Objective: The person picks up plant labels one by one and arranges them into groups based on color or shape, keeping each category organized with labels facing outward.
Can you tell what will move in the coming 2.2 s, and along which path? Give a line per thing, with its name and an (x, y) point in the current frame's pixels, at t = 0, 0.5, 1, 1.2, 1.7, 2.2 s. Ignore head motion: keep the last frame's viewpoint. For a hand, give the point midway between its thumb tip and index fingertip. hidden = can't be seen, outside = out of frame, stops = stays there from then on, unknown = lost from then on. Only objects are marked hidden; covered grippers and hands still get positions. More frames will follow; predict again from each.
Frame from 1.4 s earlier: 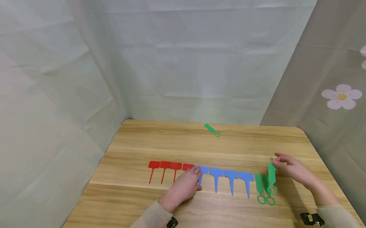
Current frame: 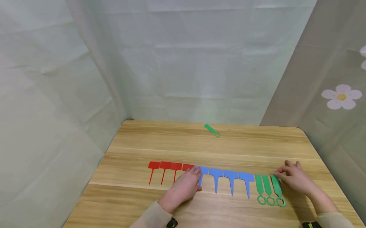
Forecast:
right hand: (271, 174) (271, 174) (269, 172) (269, 170) (261, 165) (238, 155)

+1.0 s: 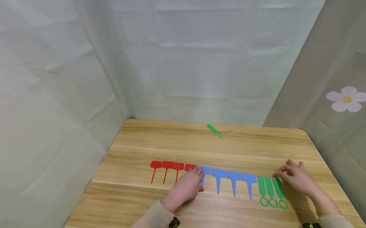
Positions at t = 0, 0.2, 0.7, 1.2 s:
right hand: (272, 174) (272, 172) (264, 166) (241, 156)

